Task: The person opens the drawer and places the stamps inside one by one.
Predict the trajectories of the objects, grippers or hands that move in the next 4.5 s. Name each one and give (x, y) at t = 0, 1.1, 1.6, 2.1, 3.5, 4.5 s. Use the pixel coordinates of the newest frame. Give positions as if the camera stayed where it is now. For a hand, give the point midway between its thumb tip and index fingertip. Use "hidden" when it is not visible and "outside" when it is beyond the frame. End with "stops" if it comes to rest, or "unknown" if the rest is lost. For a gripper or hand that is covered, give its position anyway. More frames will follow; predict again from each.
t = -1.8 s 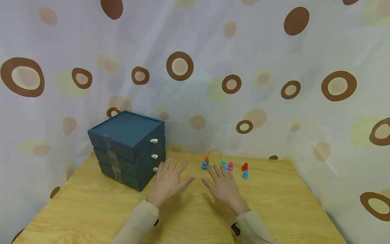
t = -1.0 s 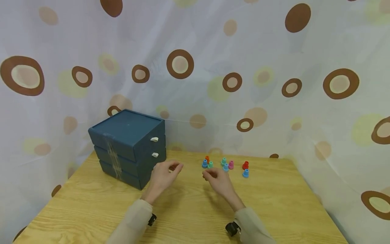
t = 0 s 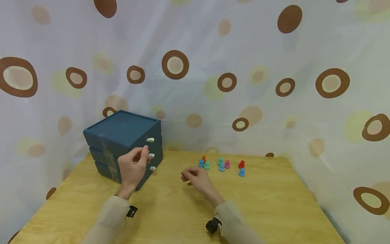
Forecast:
dark blue drawer with white tab: (146, 139) (146, 139) (146, 139) (146, 139) (156, 143) (167, 148)
left hand: (156, 149) (136, 141) stops
right hand: (187, 170) (167, 155) (164, 143) (160, 140) (168, 144) (180, 148)

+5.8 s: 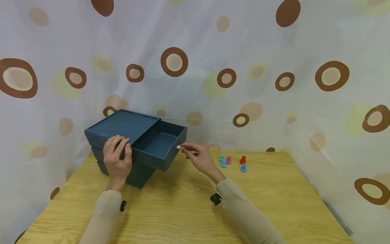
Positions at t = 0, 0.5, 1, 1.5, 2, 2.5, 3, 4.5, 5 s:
blue stamp: (243, 168) (243, 168) (243, 168) (243, 168) (243, 168) (243, 168) (243, 168) (240, 164) (229, 160)
right hand: (188, 147) (200, 152) (214, 156) (230, 156) (243, 156) (250, 158) (247, 164) (242, 160) (233, 155)

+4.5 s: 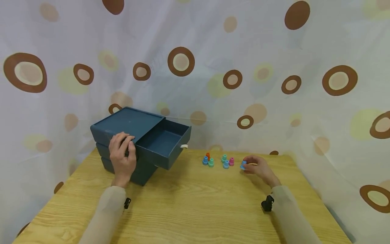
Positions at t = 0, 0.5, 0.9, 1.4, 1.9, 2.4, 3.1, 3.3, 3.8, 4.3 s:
blue stamp: (244, 165) (233, 161) (229, 157) (220, 154) (207, 150) (198, 145) (187, 137) (184, 136) (171, 133) (161, 134)
right hand: (245, 162) (236, 157) (232, 154) (223, 150) (212, 147) (203, 142) (193, 134) (189, 133) (177, 130) (166, 132)

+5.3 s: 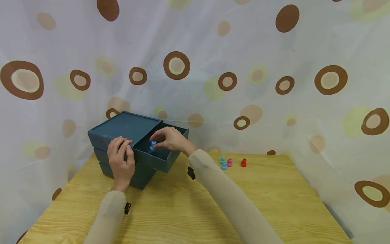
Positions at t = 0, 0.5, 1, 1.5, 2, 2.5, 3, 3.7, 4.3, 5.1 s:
right hand: (158, 143) (157, 142) (165, 136) (180, 136) (191, 143) (201, 152) (214, 152) (238, 153) (248, 155) (246, 160)

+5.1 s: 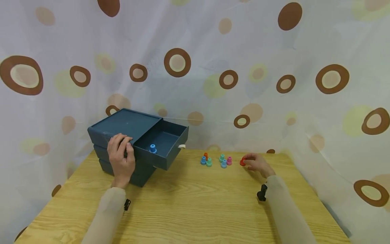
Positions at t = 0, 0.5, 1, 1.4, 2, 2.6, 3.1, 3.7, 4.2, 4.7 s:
red stamp: (243, 162) (242, 164) (240, 161) (236, 157) (225, 154) (216, 153) (211, 152) (202, 149) (196, 145) (189, 140)
right hand: (245, 158) (244, 162) (242, 158) (238, 152) (227, 150) (218, 149) (214, 148) (205, 145) (200, 142) (193, 137)

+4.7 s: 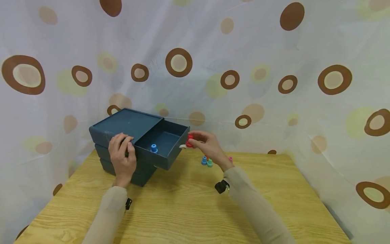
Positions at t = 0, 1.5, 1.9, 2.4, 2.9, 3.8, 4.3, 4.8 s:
red stamp: (190, 140) (169, 129) (164, 129) (163, 133) (163, 136) (166, 142) stops
right hand: (194, 137) (174, 125) (169, 126) (168, 130) (168, 132) (172, 129) (178, 132) (187, 135)

